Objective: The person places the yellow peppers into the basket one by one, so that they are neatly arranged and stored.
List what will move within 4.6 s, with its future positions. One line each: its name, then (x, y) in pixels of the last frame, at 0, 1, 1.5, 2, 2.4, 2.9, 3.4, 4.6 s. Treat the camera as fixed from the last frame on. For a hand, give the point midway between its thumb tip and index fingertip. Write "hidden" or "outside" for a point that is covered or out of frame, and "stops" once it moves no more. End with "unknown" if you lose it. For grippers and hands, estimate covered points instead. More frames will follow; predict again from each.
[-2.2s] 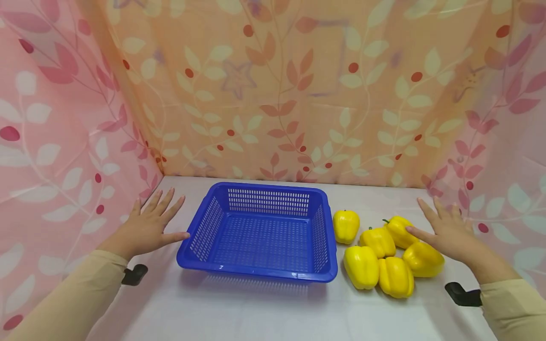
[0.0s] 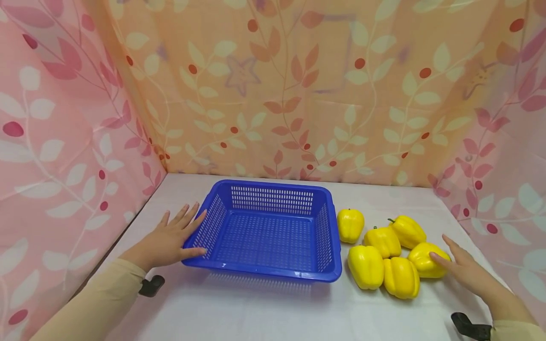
right hand: (440, 244) (435, 254) (431, 254) (432, 256) (430, 250) (430, 250) (430, 250) (435, 256)

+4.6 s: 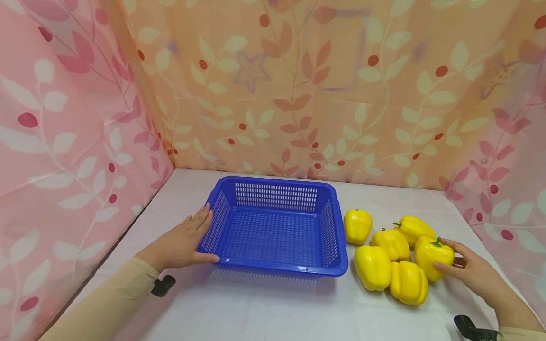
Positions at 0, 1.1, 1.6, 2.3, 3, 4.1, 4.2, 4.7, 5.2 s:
yellow bell pepper: (433, 258) (420, 226) (396, 209) (357, 193) (317, 187) (267, 198) (263, 199) (246, 205) (241, 208)
right hand: (440, 252) (427, 220) (403, 203) (361, 186) (318, 180) (266, 190) (261, 191) (246, 196) (240, 200)

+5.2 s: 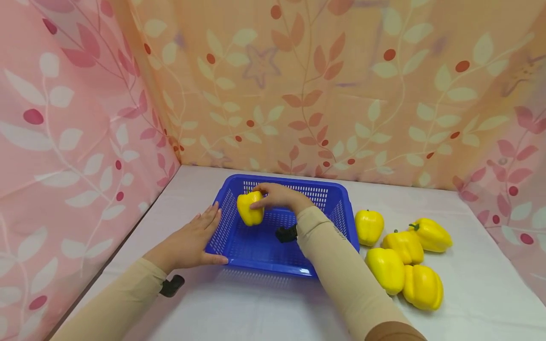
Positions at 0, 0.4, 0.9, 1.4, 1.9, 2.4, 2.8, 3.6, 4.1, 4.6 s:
right hand: (249, 200) (251, 210) (255, 211) (251, 209) (251, 208) (254, 206) (250, 207) (255, 205) (256, 203) (261, 192)

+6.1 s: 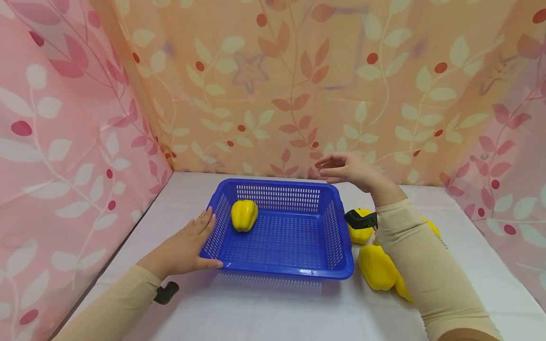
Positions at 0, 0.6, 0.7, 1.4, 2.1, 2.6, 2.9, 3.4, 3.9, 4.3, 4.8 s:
yellow bell pepper: (433, 228) (433, 228) (433, 228) (433, 228) (433, 228) (425, 231) (427, 235) (430, 239) stops
right hand: (318, 169) (365, 167) (372, 170) (409, 191) (426, 213) (419, 218) (420, 223) (422, 228) (422, 230) (424, 231) (428, 231)

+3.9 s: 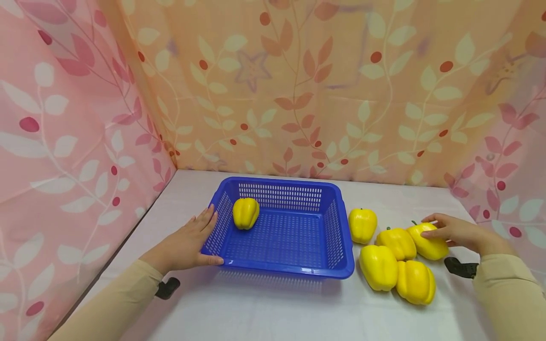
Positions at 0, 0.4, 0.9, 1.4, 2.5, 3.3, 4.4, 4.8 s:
yellow bell pepper: (429, 241) (428, 242) (427, 241) (425, 236) (403, 211) (368, 201) (324, 198) (310, 201)
right hand: (424, 231) (426, 232) (430, 232) (431, 227) (409, 200) (373, 190) (327, 188) (311, 191)

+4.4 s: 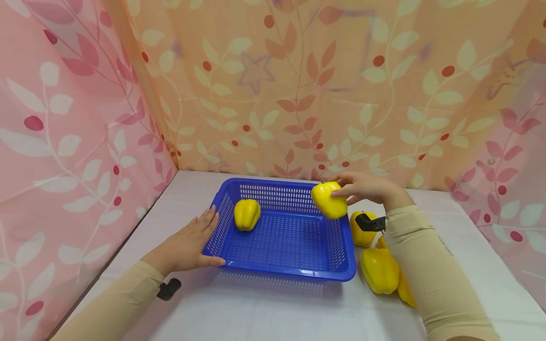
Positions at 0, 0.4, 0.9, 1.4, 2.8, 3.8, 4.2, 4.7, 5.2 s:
yellow bell pepper: (329, 200) (315, 203) (298, 204) (284, 209) (280, 219) (275, 216) stops
right hand: (329, 190) (312, 193) (296, 197) (283, 201) (277, 212) (278, 208) (279, 206) (284, 198) (290, 199)

